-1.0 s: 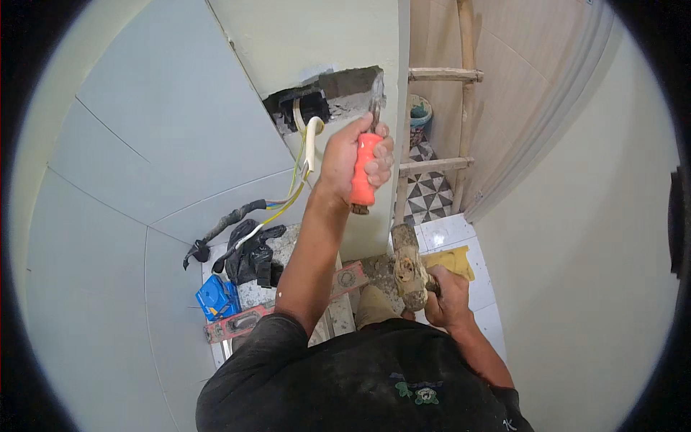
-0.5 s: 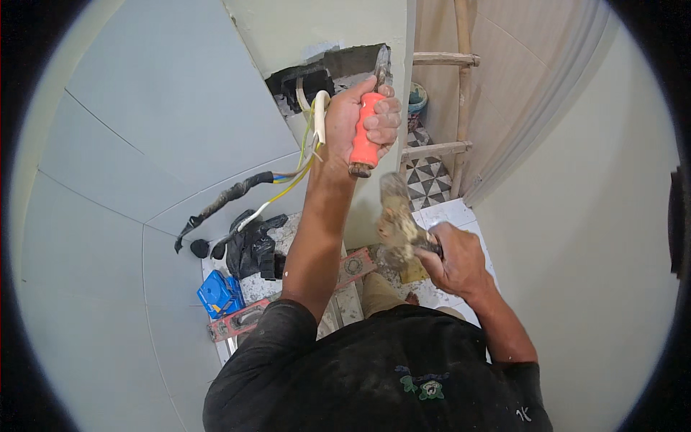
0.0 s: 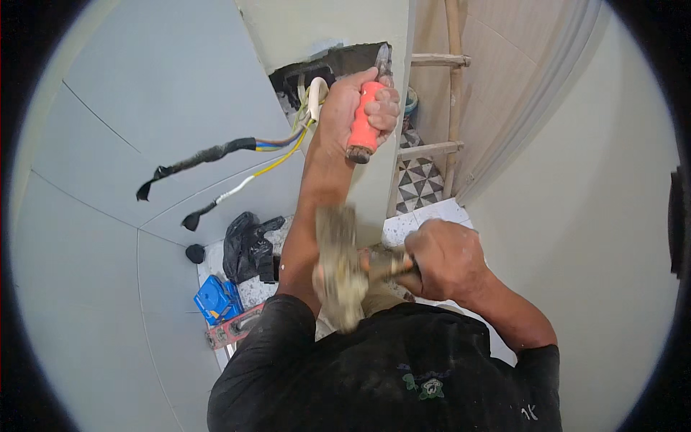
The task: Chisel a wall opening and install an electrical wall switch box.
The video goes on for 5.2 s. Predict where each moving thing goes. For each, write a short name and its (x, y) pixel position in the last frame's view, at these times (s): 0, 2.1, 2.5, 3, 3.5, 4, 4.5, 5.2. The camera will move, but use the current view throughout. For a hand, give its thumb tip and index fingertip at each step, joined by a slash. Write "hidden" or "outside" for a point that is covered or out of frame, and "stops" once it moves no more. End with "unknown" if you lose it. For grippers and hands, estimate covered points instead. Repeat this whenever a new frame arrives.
chisel with orange handle: (370, 107) (381, 98) (374, 99) (376, 97) (378, 91) (371, 93) (371, 93) (362, 108)
ball-peen hammer: (352, 268) (389, 212) (377, 268) (372, 262) (371, 235) (371, 201) (377, 193) (399, 219)
left hand: (375, 69)/(383, 80) (381, 65)/(388, 77) (376, 66)/(382, 77) (378, 61)/(383, 71) (378, 60)/(384, 69) (369, 57)/(378, 67) (369, 56)/(377, 67) (368, 77)/(375, 88)
right hand: (395, 267)/(416, 246) (416, 234)/(433, 229) (401, 252)/(418, 237) (397, 256)/(419, 237) (396, 249)/(421, 232) (406, 221)/(420, 208) (410, 205)/(425, 196) (407, 250)/(425, 240)

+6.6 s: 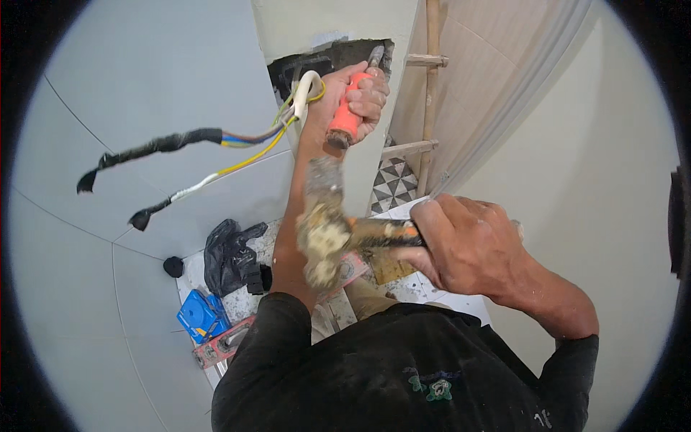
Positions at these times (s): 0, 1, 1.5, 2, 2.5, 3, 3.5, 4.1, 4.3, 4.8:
chisel with orange handle: (355, 95) (364, 112) (364, 103) (366, 124) (367, 110) (359, 132) (364, 117) (364, 124) (361, 127) (368, 120)
ball-peen hammer: (339, 231) (379, 230) (349, 204) (380, 255) (364, 273) (375, 251) (366, 245) (366, 237) (374, 253) (378, 230)
left hand: (364, 64)/(370, 73) (368, 79)/(375, 91) (373, 76)/(377, 84) (369, 91)/(377, 102) (373, 79)/(379, 88) (362, 100)/(372, 113) (370, 87)/(378, 96) (367, 96)/(375, 109) (368, 98)/(375, 108) (375, 92)/(381, 101)
right hand: (400, 257)/(437, 230) (414, 255)/(435, 232) (400, 234)/(424, 211) (411, 276)/(434, 252) (411, 264)/(427, 243) (409, 267)/(431, 247) (402, 262)/(429, 237) (403, 259)/(425, 236) (406, 274)/(430, 251) (413, 257)/(439, 230)

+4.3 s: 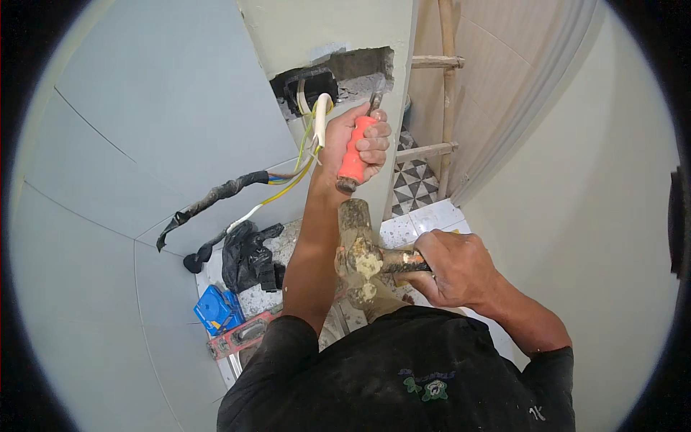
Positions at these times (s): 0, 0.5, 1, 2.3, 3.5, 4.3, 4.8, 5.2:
chisel with orange handle: (363, 135) (369, 128) (376, 126) (353, 146) (357, 148) (374, 148) (418, 144) (418, 140)
ball-peen hammer: (371, 258) (375, 236) (367, 287) (448, 251) (468, 238) (464, 233) (486, 211) (496, 206)
left hand: (369, 106)/(375, 116) (375, 100)/(380, 109) (381, 92)/(383, 101) (362, 138)/(363, 129) (360, 124)/(355, 142) (377, 133)/(382, 143) (415, 120)/(425, 131) (412, 114)/(420, 124)
right hand: (403, 280)/(427, 258) (409, 263)/(435, 237) (413, 268)/(437, 237) (458, 270)/(469, 269) (475, 261)/(471, 257) (467, 260)/(462, 259) (478, 239)/(474, 240) (490, 237)/(483, 235)

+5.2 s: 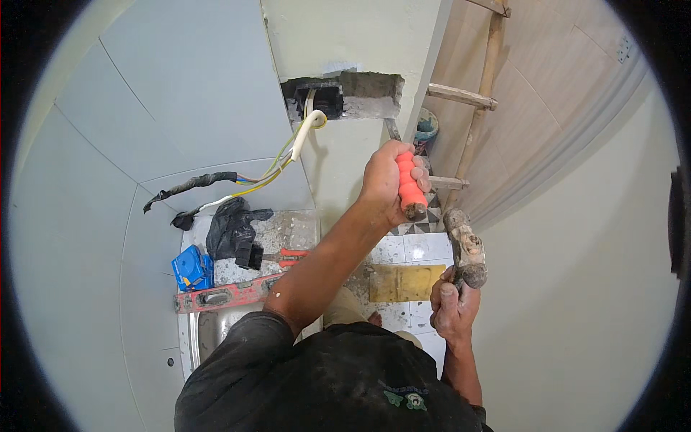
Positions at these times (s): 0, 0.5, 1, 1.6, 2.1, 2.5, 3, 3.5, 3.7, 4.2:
chisel with orange handle: (406, 171) (408, 165) (426, 152) (419, 149) (416, 147) (399, 137) (404, 153) (425, 120) (427, 125) (399, 148)
ball-peen hammer: (465, 255) (468, 251) (504, 308) (472, 247) (457, 231) (456, 221) (474, 259) (484, 163) (518, 227) (484, 220)
left hand: (407, 145)/(412, 156) (408, 138)/(413, 150) (420, 129)/(425, 137) (413, 126)/(418, 136) (414, 126)/(418, 136) (396, 107)/(399, 116) (397, 126)/(408, 132) (413, 105)/(419, 110) (410, 109)/(414, 111) (393, 128)/(400, 137)
right hand: (447, 283)/(445, 278) (448, 279)/(448, 272) (461, 297)/(455, 291) (441, 268)/(450, 264) (444, 258)/(441, 252) (429, 260)/(435, 242) (433, 289)/(436, 277) (465, 211)/(469, 218) (453, 214)/(458, 217) (454, 245)/(452, 254)

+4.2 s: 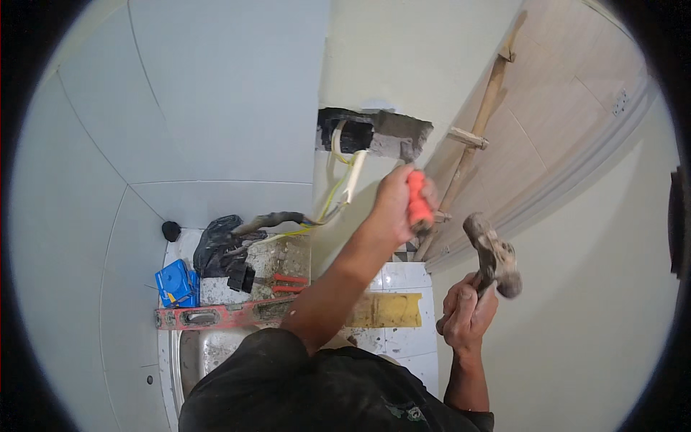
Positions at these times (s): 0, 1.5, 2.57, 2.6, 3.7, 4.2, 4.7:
chisel with orange handle: (416, 189) (371, 186) (259, 287) (260, 281) (244, 245) (240, 246) (243, 250)
ball-peen hammer: (492, 262) (479, 283) (310, 265) (306, 262) (267, 268) (278, 255) (278, 255)
black plastic switch box: (241, 278) (241, 278) (241, 278) (241, 278) (241, 278) (237, 284) (321, 264)
left hand: (412, 169)/(419, 179) (378, 173)/(363, 176) (268, 279)/(259, 285) (265, 271)/(258, 278) (248, 240)/(234, 245) (246, 239)/(231, 249) (323, 287)/(312, 257)
right hand: (466, 284)/(460, 291) (463, 307)/(455, 314) (340, 279)/(344, 271) (330, 275)/(334, 266) (268, 275)/(269, 259) (246, 296)/(246, 263) (326, 288)/(341, 249)

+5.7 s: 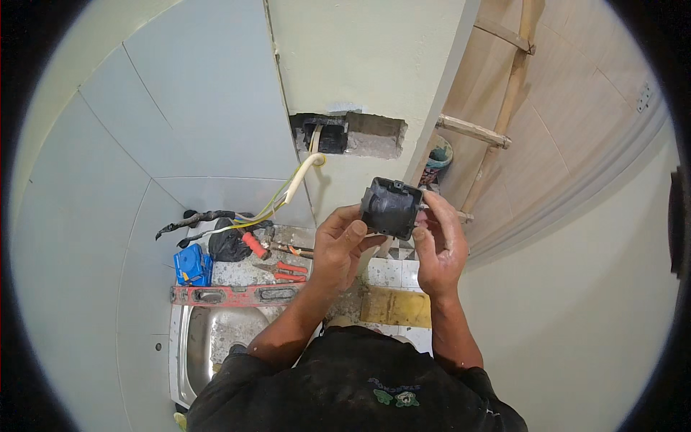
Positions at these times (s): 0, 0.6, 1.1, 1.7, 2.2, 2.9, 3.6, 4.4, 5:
black plastic switch box: (391, 208) (383, 163) (377, 140) (377, 139) (379, 133) (381, 135) (376, 136) stops
left hand: (359, 223)/(366, 207) (366, 187)/(359, 171) (369, 169)/(356, 151) (388, 169)/(357, 152) (392, 165)/(358, 148) (389, 164)/(362, 147) (396, 165)/(362, 148) (378, 174)/(360, 146) (372, 174)/(358, 143)
right hand: (416, 231)/(429, 196) (405, 175)/(412, 159) (400, 155)/(406, 145) (400, 153)/(407, 144) (404, 149)/(411, 141) (404, 151)/(410, 151) (400, 140)/(403, 129) (401, 136)/(402, 128) (404, 138)/(415, 142)

